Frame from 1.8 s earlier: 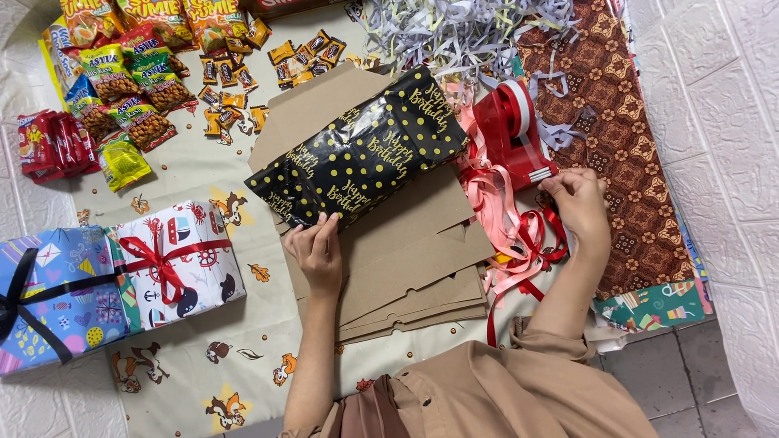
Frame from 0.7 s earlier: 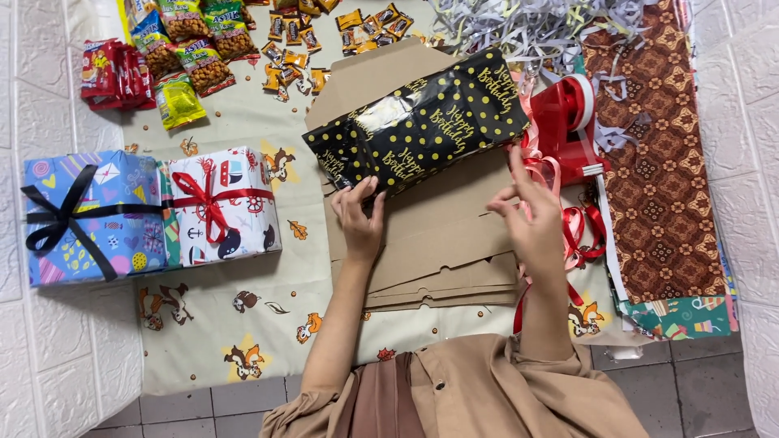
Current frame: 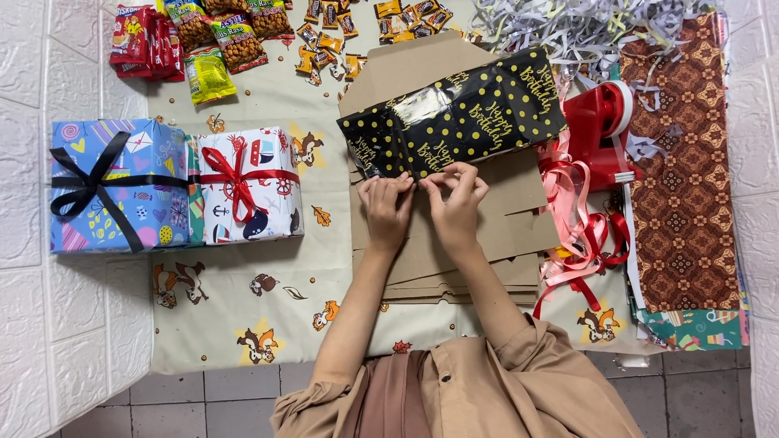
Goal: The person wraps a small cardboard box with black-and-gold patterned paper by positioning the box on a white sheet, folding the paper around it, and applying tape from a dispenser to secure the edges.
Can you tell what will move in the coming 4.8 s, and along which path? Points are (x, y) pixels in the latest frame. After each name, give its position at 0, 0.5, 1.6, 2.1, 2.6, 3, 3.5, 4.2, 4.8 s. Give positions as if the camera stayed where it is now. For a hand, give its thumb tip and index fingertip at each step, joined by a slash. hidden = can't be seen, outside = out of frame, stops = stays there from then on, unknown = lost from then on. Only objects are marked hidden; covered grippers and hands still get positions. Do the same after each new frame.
box wrapped in black-and-gold birthday paper: (452, 120) (452, 120) (450, 120) (451, 118) (442, 126) (438, 147) (432, 144) stops
left hand: (416, 183)/(410, 186) (416, 184)/(411, 186) (413, 185)/(408, 186) (411, 184)/(408, 186) (397, 187)/(395, 189) (385, 198)/(379, 190) (487, 166)/(496, 158) stops
right hand: (424, 181)/(444, 175) (420, 178)/(444, 161) (424, 185)/(425, 179) (424, 179)/(427, 159) (555, 123)/(580, 104) (527, 169)/(564, 132) (523, 165)/(556, 134) (624, 172)/(626, 167) (610, 171)/(613, 176)

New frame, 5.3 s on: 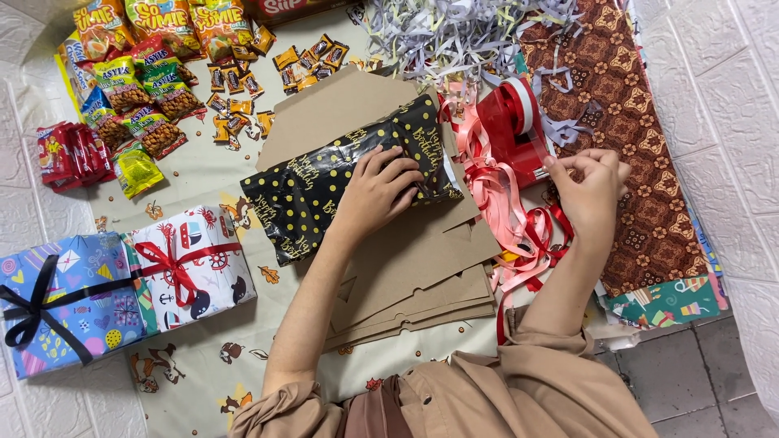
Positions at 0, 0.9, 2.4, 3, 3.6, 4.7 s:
box wrapped in black-and-gold birthday paper: (351, 178) (351, 177) (345, 180) (344, 180) (347, 181) (376, 173)
left hand: (417, 187)/(417, 178) (416, 187)/(418, 179) (415, 188)/(415, 183) (419, 190)/(414, 184) (420, 190)/(414, 184) (342, 152)/(332, 151)
right hand: (549, 162)/(556, 170) (552, 180)/(551, 189) (421, 200)/(453, 157) (420, 200)/(455, 157) (424, 209)/(459, 167) (388, 235)/(390, 220)

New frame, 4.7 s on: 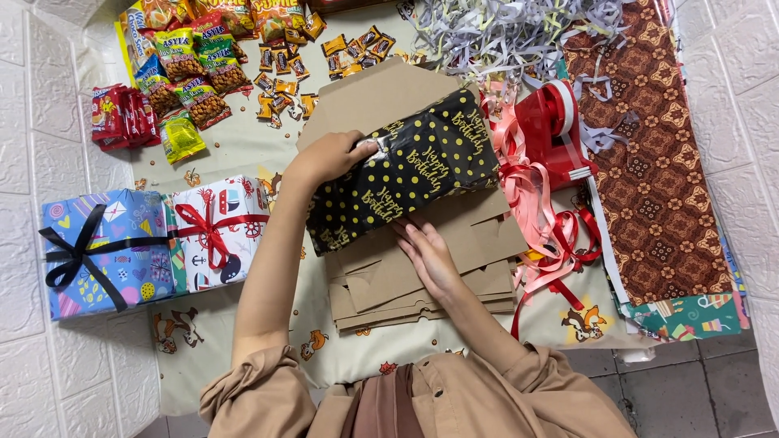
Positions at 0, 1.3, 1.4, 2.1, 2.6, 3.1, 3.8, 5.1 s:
box wrapped in black-and-gold birthday paper: (404, 168) (400, 201) (401, 201) (399, 200) (399, 200) (405, 185) (401, 187) (404, 202)
left hand: (375, 143)/(364, 143) (373, 223)/(352, 203) (382, 230)/(353, 205) (380, 238)/(354, 207) (365, 252)/(355, 220) (376, 274)/(362, 226) (381, 220)/(353, 178) (367, 221)/(338, 173)
right hand: (410, 229)/(411, 216) (437, 209)/(459, 174) (438, 213)/(461, 177) (456, 282)/(466, 236) (462, 315)/(463, 256) (449, 265)/(463, 216) (473, 214)/(474, 201) (467, 219)/(462, 150)

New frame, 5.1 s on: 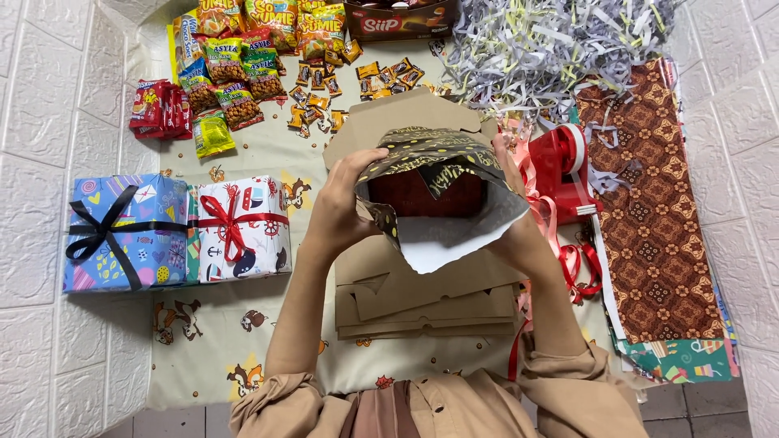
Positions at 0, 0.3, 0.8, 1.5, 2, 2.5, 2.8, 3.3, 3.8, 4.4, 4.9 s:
box wrapped in black-and-gold birthday paper: (436, 192) (441, 198) (447, 205) (427, 205) (425, 200) (427, 192) stops
left hand: (400, 206)/(385, 156) (407, 213)/(390, 156) (414, 211)/(397, 177) (394, 251)/(415, 245) (361, 248)/(386, 219) (450, 214)/(459, 200) (461, 217)/(475, 199) (475, 213)/(484, 199) (485, 208)/(477, 203) stops
right hand: (488, 218)/(493, 151) (479, 188)/(495, 139) (501, 178)/(510, 152) (483, 214)/(468, 197) (463, 229)/(463, 202) (481, 227)/(484, 219) (484, 222)/(486, 222) (493, 218)/(490, 217) (488, 224)/(488, 223) (478, 226)/(481, 222) (498, 246)/(478, 232)

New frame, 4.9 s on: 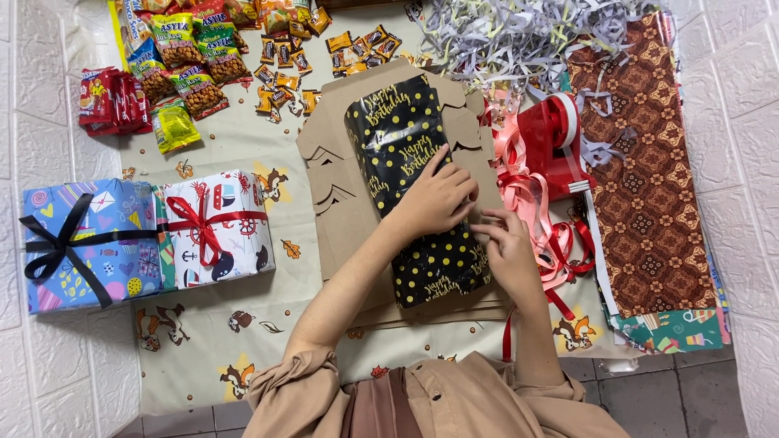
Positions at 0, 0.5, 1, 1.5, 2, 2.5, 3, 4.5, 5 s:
box wrapped in black-and-gold birthday paper: (416, 191) (412, 221) (410, 220) (409, 225) (407, 230) (410, 217) (403, 170) (417, 186) (418, 183)
left hand: (476, 204)/(467, 197) (449, 204)/(450, 194) (446, 204)/(444, 199) (446, 206)/(449, 200) (363, 228)/(351, 206) (393, 235)/(351, 202) (375, 184)/(348, 157) (360, 216)/(365, 187) (364, 213)/(368, 185)
right hand: (491, 242)/(470, 228) (453, 167)/(441, 149) (443, 160)/(437, 146) (436, 135)/(435, 122) (463, 197)/(455, 175) (452, 220)/(445, 185) (451, 168)/(448, 141) (487, 186)/(456, 171) (490, 179)/(459, 166)

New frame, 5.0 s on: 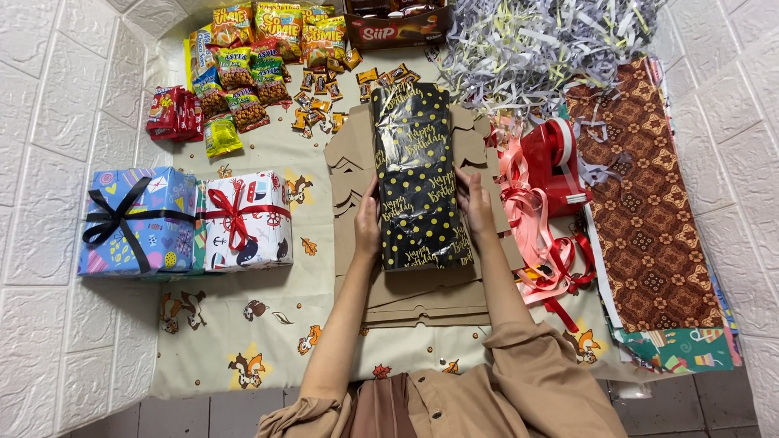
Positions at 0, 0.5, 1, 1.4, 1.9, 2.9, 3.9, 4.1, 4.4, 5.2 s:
box wrapped in black-and-gold birthday paper: (419, 176) (417, 178) (410, 205) (414, 199) (417, 183) (421, 164) (423, 164) (423, 164) (422, 181) (444, 98)
left hand: (369, 198)/(375, 177) (366, 199)/(374, 179) (353, 187)/(362, 177) (387, 175)/(370, 150) (369, 220)/(375, 193) (386, 182)/(374, 145) (388, 193)/(383, 159) (388, 193)/(386, 156) (390, 207)/(385, 181) (389, 203)/(342, 97)
right hand: (481, 174)/(456, 168) (472, 178)/(453, 170) (453, 172)/(446, 163) (445, 164)/(446, 150) (466, 219)/(462, 191) (460, 194)/(469, 167) (452, 229)/(447, 226) (457, 221)/(456, 217) (524, 155)/(513, 140) (463, 194)/(467, 160)

